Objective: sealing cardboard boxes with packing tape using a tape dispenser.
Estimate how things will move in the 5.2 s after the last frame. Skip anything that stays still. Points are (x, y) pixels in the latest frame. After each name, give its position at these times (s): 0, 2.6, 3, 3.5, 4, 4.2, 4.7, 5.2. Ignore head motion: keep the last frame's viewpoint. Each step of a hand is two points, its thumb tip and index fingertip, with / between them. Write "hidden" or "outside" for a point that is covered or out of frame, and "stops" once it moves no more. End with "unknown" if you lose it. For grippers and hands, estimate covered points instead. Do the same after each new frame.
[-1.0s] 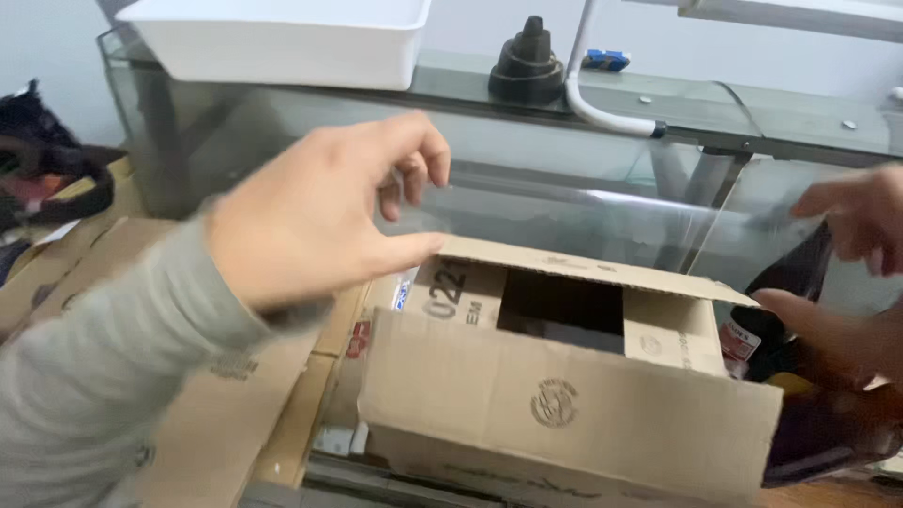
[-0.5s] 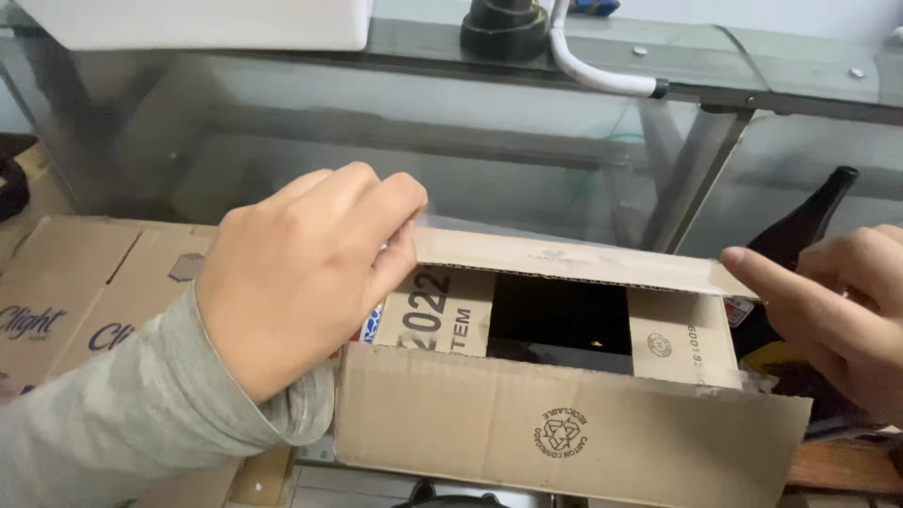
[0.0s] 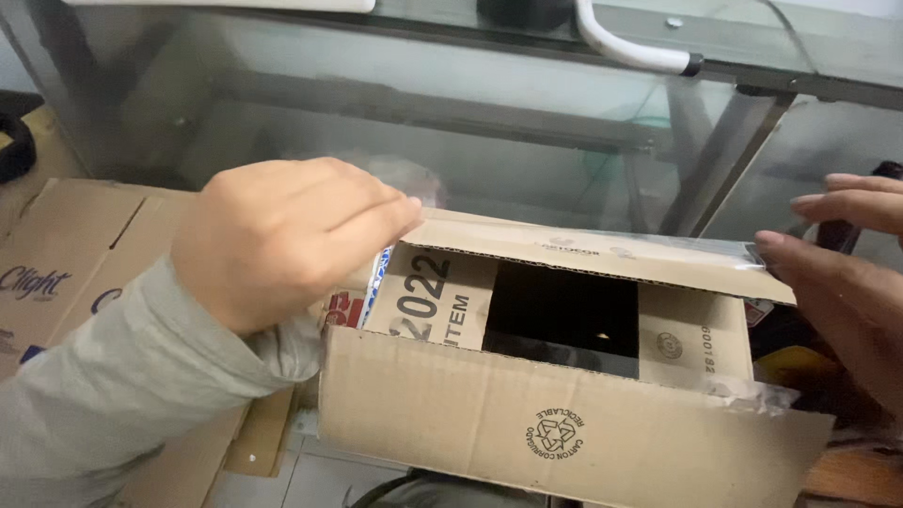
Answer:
brown Cartocor cardboard box: (567, 364) (567, 364) (567, 364) (556, 354) (548, 326) (551, 319) (557, 320) (544, 333)
strip of clear packing tape: (590, 243) (636, 148) (611, 205) (591, 258) (595, 264) (590, 278) (586, 299) (573, 321)
left hand: (382, 195)/(407, 208) outside (441, 150)/(390, 153) (412, 199)/(390, 246) (446, 268)/(451, 251) (445, 291)/(465, 276) (432, 317)/(456, 298) (423, 333)/(454, 319)
right hand: (799, 267)/(769, 240) (733, 279)/(738, 230) (760, 278)/(736, 227) (765, 285)/(744, 267) (795, 336)/(747, 287) (765, 340)/(728, 296) (758, 351)/(711, 313) (718, 363)/(684, 325)

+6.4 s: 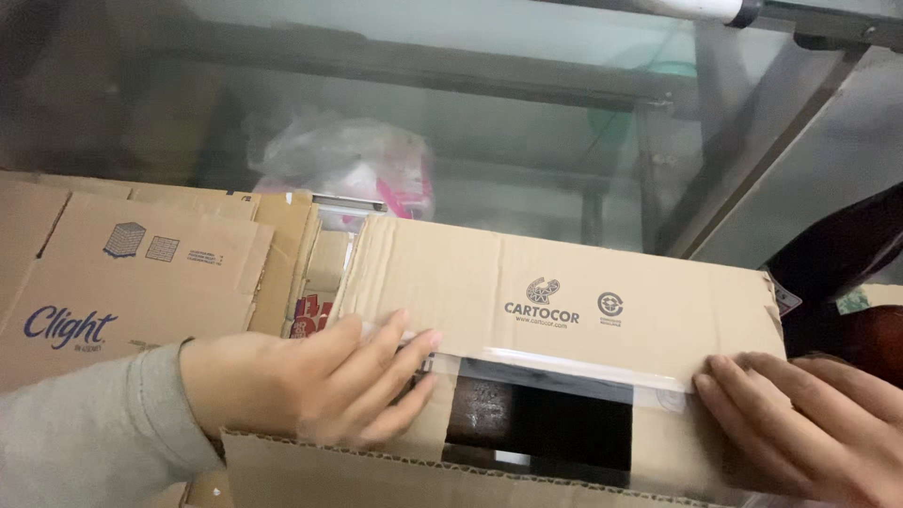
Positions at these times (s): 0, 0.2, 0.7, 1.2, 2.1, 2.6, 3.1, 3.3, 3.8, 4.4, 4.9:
strip of clear packing tape: (562, 373) (559, 370) (560, 372) (559, 373) (557, 367) (582, 377) (584, 381) (583, 382) (539, 381) (537, 375) (537, 373)
left hand: (396, 371)/(425, 373) (396, 372)/(430, 366) (386, 387)/(436, 356) (373, 358)/(431, 360) (400, 370)/(445, 397) (248, 263)/(313, 258) (433, 295)/(473, 309) (465, 288)/(457, 307) (346, 356)/(332, 336) (340, 372)/(308, 364) (326, 379)/(286, 349)
right hand: (743, 440)/(703, 375) (732, 407)/(695, 369) outside/(713, 352) outside/(717, 364) (721, 454)/(689, 372) (722, 455)/(708, 361) (749, 450)/(724, 359) (748, 441)/(719, 362) unknown

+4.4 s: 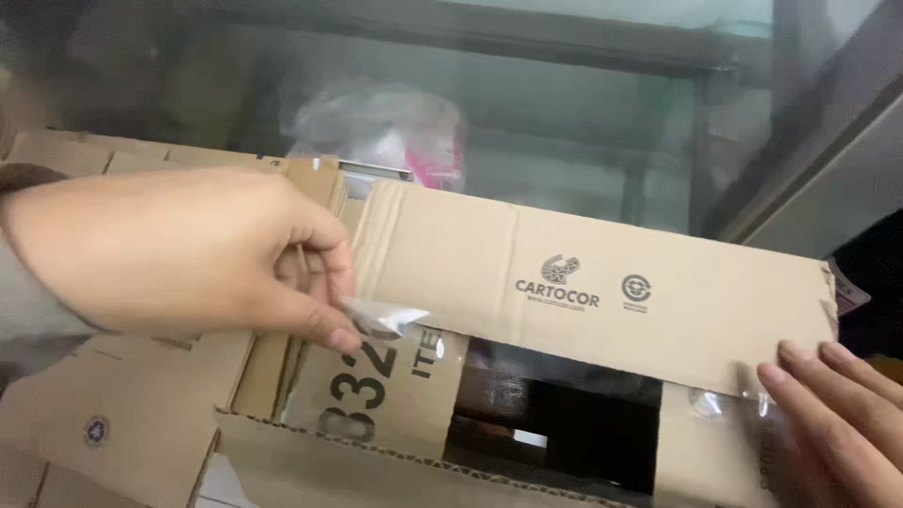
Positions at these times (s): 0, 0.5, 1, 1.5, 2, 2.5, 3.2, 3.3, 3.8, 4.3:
brown Cartocor cardboard box: (557, 367) (550, 368) (556, 360) (557, 357) (550, 355) (553, 355) (568, 369) (574, 395) (569, 426) (559, 419)
strip of clear packing tape: (564, 363) (564, 359) (570, 360) (571, 359) (566, 354) (560, 353) (583, 329) (580, 332) (609, 246) (569, 346)
left hand: (355, 347)/(322, 336) (343, 351)/(304, 319) (383, 323)/(298, 284) (360, 308)/(350, 307) (336, 300)/(366, 298) (358, 283)/(305, 238) (364, 306)/(373, 241) (339, 293)/(363, 220) (347, 438)/(305, 206) (376, 399)/(384, 280)
right hand: (792, 419)/(768, 367) (782, 406)/(767, 365) (785, 404)/(768, 362) (784, 390)/(764, 364) (781, 400)/(760, 369) (776, 400)/(756, 355) (767, 438)/(786, 293) (772, 459)/(820, 310) outside (812, 434)/(796, 402)

